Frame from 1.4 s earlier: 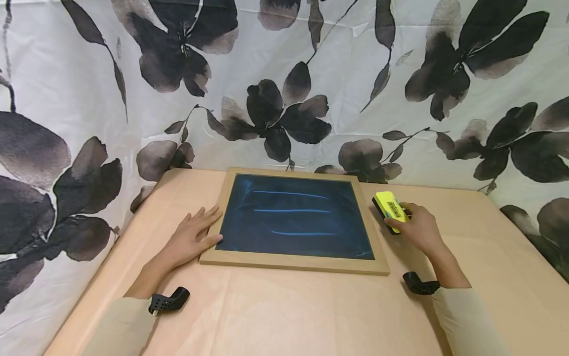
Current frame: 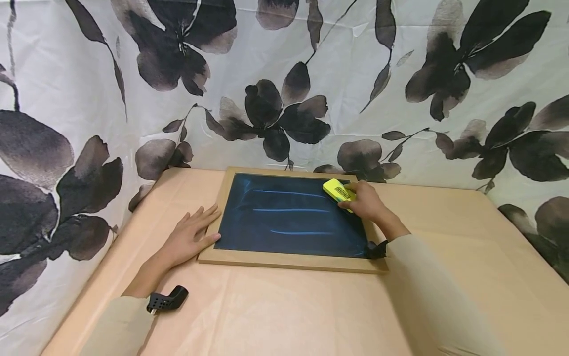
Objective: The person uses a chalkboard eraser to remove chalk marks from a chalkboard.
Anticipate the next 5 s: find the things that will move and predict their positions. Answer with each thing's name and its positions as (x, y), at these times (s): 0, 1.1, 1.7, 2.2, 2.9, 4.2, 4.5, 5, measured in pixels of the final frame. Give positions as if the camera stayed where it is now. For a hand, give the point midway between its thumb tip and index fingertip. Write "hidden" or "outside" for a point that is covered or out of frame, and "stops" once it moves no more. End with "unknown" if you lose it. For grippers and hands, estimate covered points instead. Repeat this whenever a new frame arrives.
yellow chalkboard eraser: (341, 195) (320, 189) (307, 188) (296, 187) (280, 186) (256, 189) (253, 193) (256, 194)
right hand: (350, 195) (327, 190) (314, 188) (304, 188) (287, 187) (263, 191) (260, 194) (265, 194)

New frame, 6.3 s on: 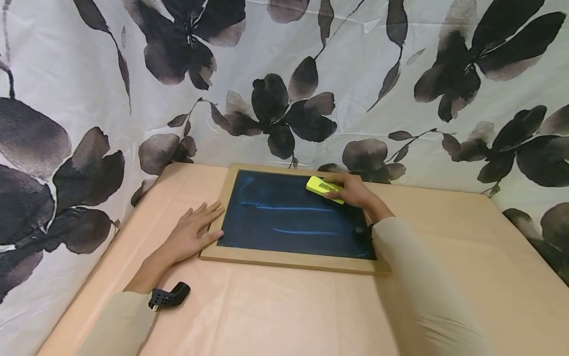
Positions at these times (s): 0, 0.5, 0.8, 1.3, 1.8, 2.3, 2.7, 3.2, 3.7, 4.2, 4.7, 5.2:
yellow chalkboard eraser: (326, 190) (293, 185) (275, 184) (273, 186) (314, 188) (342, 189) (347, 193) (346, 199) (344, 201) (341, 205) (325, 205) (313, 203)
right hand: (331, 187) (297, 183) (280, 182) (278, 185) (321, 186) (348, 186) (356, 191) (353, 197) (352, 198) (348, 201) (332, 202) (319, 200)

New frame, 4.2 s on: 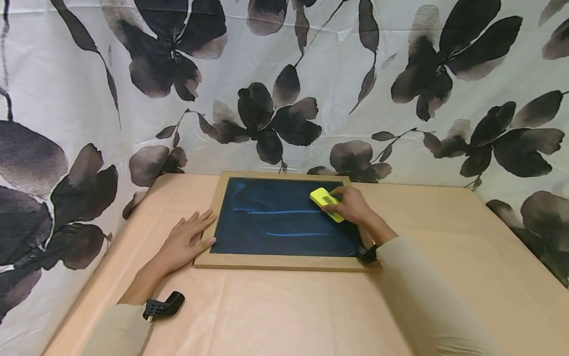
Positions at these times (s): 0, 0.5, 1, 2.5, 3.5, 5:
yellow chalkboard eraser: (328, 205) (312, 205) (301, 204) (266, 205) (241, 207) (292, 206)
right hand: (334, 201) (319, 202) (307, 200) (271, 201) (247, 205) (297, 204)

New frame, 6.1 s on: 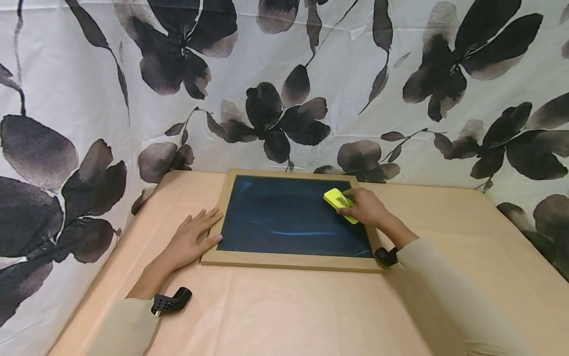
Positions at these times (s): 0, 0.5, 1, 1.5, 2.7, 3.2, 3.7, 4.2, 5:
yellow chalkboard eraser: (341, 206) (342, 204) (350, 209) (349, 221) (337, 222) (318, 221) (304, 221) (283, 221) (249, 218)
right hand: (349, 202) (350, 200) (356, 204) (356, 216) (343, 218) (325, 217) (309, 217) (289, 218) (254, 215)

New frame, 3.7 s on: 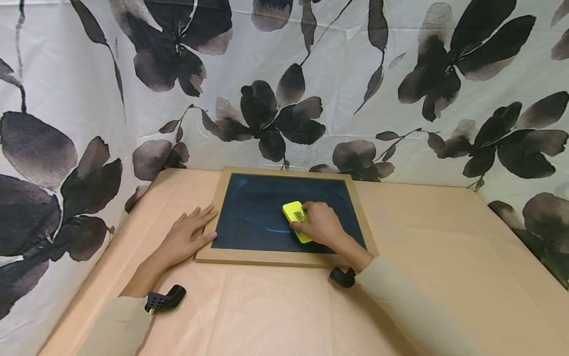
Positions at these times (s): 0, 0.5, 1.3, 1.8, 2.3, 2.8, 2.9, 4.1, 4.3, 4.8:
yellow chalkboard eraser: (299, 221) (278, 221) (244, 218) (240, 220) (246, 228) (259, 228) (266, 227) (345, 226) (346, 226) (349, 232)
right hand: (304, 216) (283, 218) (248, 215) (243, 217) (248, 226) (262, 225) (270, 224) (349, 221) (350, 220) (355, 227)

